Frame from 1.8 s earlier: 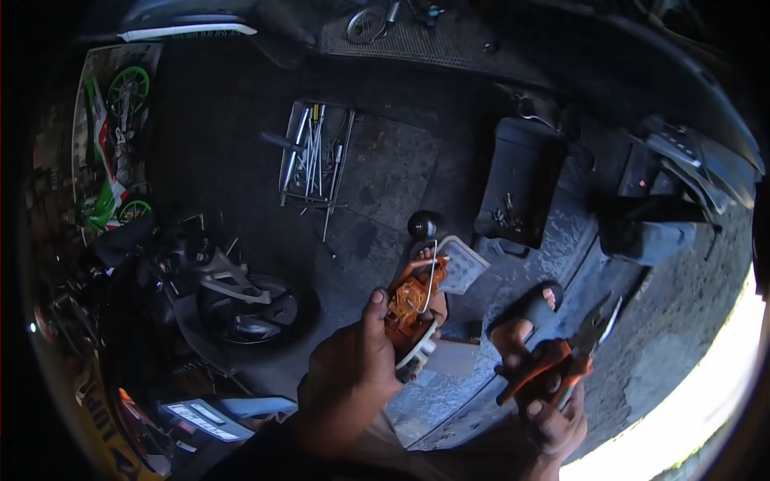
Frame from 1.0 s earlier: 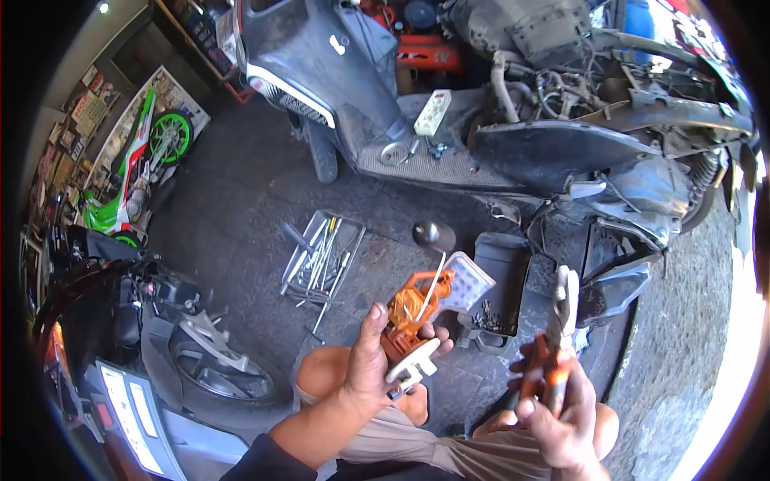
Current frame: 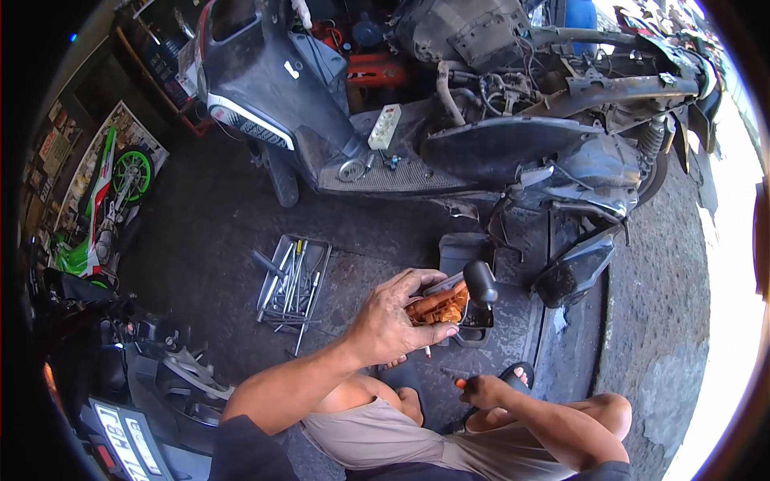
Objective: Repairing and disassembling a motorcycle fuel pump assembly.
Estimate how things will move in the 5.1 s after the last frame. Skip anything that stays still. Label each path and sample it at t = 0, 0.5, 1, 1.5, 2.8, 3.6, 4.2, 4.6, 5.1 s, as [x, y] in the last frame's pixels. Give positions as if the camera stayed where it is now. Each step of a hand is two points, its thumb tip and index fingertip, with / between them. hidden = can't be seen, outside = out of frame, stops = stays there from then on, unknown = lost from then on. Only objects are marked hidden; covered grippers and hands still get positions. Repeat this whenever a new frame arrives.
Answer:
orange fuel pump assembly with float: [438, 309] [428, 324] [442, 345] [437, 344] [434, 342] [397, 298] [305, 285] [331, 288] [304, 273]
small orange connector tube: [436, 297] [433, 304] [459, 320] [461, 321] [462, 320] [483, 322] [455, 261] [434, 218] [409, 168]
white mesh fuel strainer: [450, 284] [479, 307] [482, 334] [486, 359] [483, 360] [450, 275] [325, 223] [345, 233] [331, 214]
left hand: [455, 332]/[444, 278] [440, 343]/[441, 301] [438, 324]/[461, 318] [441, 319]/[455, 324] [446, 310]/[450, 325] [385, 256]/[406, 268] [264, 267]/[298, 250] [294, 274]/[330, 265] [258, 261]/[312, 244]
right hand: [458, 398]/[466, 392] [479, 319]/[475, 292] [485, 330]/[483, 320] [481, 335]/[477, 339] [479, 333]/[475, 326] [481, 322]/[491, 323] [463, 269]/[470, 267] [421, 174]/[421, 169] [448, 397]/[458, 385]

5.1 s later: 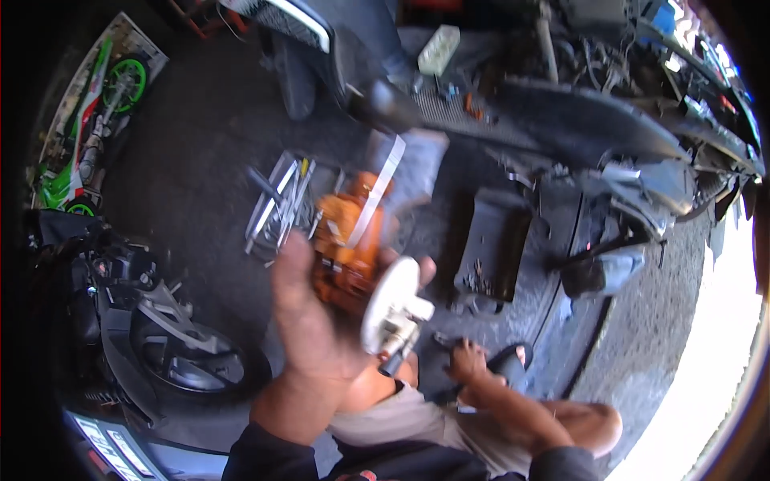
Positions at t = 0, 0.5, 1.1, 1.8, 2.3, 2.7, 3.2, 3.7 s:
orange fuel pump assembly with float: [351, 255] [419, 299] [416, 332] [447, 368] [460, 365] [457, 366] [455, 376] [459, 367]
orange-handled pliers: [450, 345] [450, 341] [477, 352] [516, 414] [511, 414] [510, 413] [515, 422] [516, 413]
white mesh fuel strainer: [411, 166] [498, 231] [456, 263] [512, 332] [512, 346] [510, 346] [508, 351] [512, 340]
left hand: [274, 230]/[364, 204] [358, 291]/[442, 255] [362, 325]/[426, 293] [430, 390]/[451, 314] [480, 383]/[470, 335] [472, 380]/[478, 337] [467, 382]/[484, 347] [474, 387]/[478, 342]
right hand: [444, 365]/[455, 353] [452, 348]/[458, 341] [483, 378]/[485, 362] [530, 467]/[501, 448] [525, 467]/[495, 441] [522, 469]/[493, 441] [541, 476]/[505, 452] [535, 466]/[513, 450]

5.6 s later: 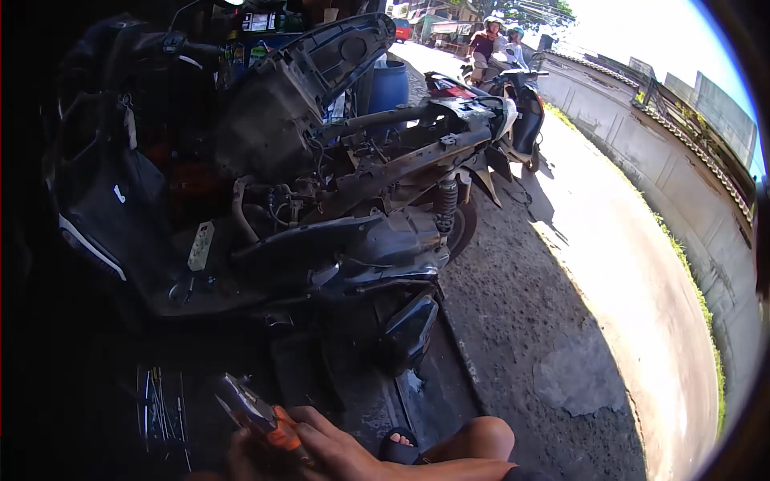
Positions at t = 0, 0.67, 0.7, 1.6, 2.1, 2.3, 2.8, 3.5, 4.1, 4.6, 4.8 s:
orange fuel pump assembly with float: hidden [232, 383] [230, 385] [250, 398] [252, 403] [254, 405] [258, 408] [260, 401] [265, 405] [292, 422] [281, 412]
orange-handled pliers: [267, 421] [327, 404] [324, 405] [309, 429] [308, 447] [314, 449] [320, 447] [339, 445] [339, 463] stops
white mesh fuel strainer: hidden [196, 366] [194, 369] [235, 379] [236, 414] [236, 418] [247, 420] [233, 378] [237, 376] [274, 400] [292, 376]
left hand: [256, 423]/[270, 415] [233, 394]/[221, 363] [233, 394]/[221, 363] [262, 412]/[251, 386] [265, 422]/[250, 388] [266, 418]/[249, 386] [269, 422]/[252, 389] [268, 404]/[258, 381] [265, 404]/[261, 395] [294, 423]/[285, 401] [289, 424]/[281, 398]
right hand: [290, 465]/[275, 433] [331, 448]/[317, 412] [330, 447]/[315, 411] [341, 473]/[315, 455] [352, 478]/[314, 446] [354, 478]/[319, 451] [358, 472]/[326, 464] [380, 466]/[356, 460] [343, 449]/[348, 441] [299, 391]/[313, 393] [324, 362]/[331, 369]

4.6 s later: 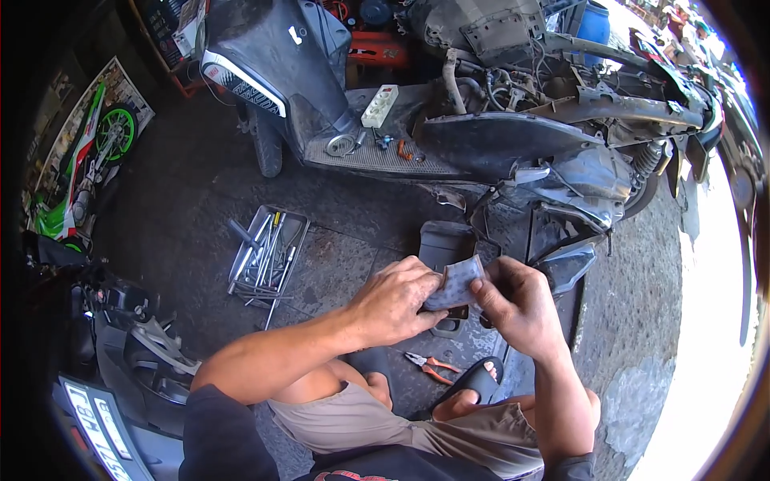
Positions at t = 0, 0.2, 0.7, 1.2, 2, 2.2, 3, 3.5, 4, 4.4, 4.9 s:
orange fuel pump assembly with float: [438, 313] [430, 297] [424, 306] [398, 297] [393, 284] [390, 279] [444, 293] [469, 291] [458, 267] [467, 249] [474, 246]
white mesh fuel strainer: [457, 284] [492, 263] [486, 260] [421, 175] [401, 151] stops
left hand: [439, 315]/[443, 287] [433, 313]/[437, 281] [426, 324]/[430, 288] [404, 317]/[395, 275] [401, 304]/[392, 266] [399, 296]/[391, 259] [449, 287]/[445, 258] [438, 268]/[441, 244] [438, 255]/[466, 259] [450, 244]/[455, 251] [459, 242]/[451, 248]
right hand: [477, 282]/[486, 289] [516, 261]/[516, 272] [506, 261]/[504, 269] [438, 178]/[444, 178] [416, 158]/[422, 155] [423, 162]/[427, 157] [443, 359]/[455, 281] [460, 332]/[457, 285] [472, 310]/[479, 269] [482, 279]/[488, 257] [485, 275]/[490, 257]

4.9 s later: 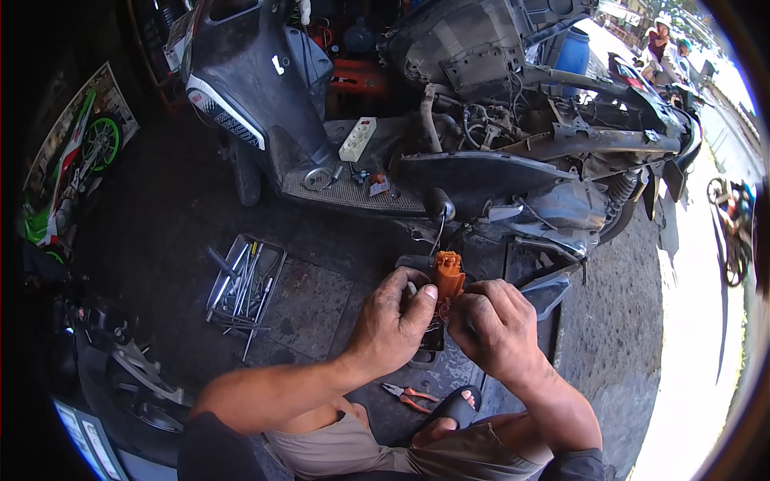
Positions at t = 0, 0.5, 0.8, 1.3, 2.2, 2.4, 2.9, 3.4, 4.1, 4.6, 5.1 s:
orange fuel pump assembly with float: [445, 289] [436, 281] [438, 281] [440, 281] [402, 265] [398, 268] [390, 291] [412, 301] [421, 304] [419, 284] [415, 279]
left hand: [431, 286]/[424, 289] [422, 274]/[416, 282] [425, 278]/[420, 280] [426, 277]/[420, 281] [370, 247]/[417, 246] [365, 250]/[423, 250] [350, 266]/[428, 266] [391, 292]/[432, 271] [411, 313]/[416, 281] [400, 287]/[411, 249] [389, 282]/[405, 252]
right hand: [456, 316]/[461, 301] [449, 331]/[457, 315] [455, 302]/[458, 288] [450, 317]/[454, 303] [443, 341]/[444, 323] [436, 356]/[430, 339] [449, 370]/[453, 352] [470, 331]/[471, 327] [430, 348]/[456, 276] [424, 346]/[450, 279] [431, 342]/[438, 284]

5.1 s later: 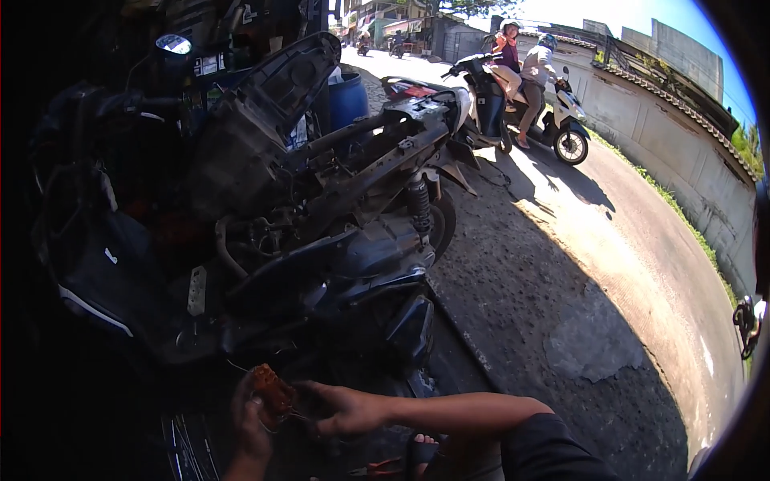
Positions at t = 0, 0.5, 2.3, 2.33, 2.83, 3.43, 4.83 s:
orange fuel pump assembly with float: [273, 394] [299, 393] [312, 399] [313, 400] [318, 420] [315, 418] [306, 416]
left hand: [255, 407]/[258, 379] [280, 394]/[309, 384] [290, 403]/[306, 381] [296, 404]/[311, 385] [304, 426]/[308, 414] [301, 423]/[304, 412] [288, 415]/[305, 402]
right hand: [312, 433]/[296, 389] [306, 383]/[295, 384] [345, 383]/[340, 388] [349, 382]/[346, 386] [377, 410]/[377, 405] [370, 429]/[369, 418] [368, 432]/[366, 420]

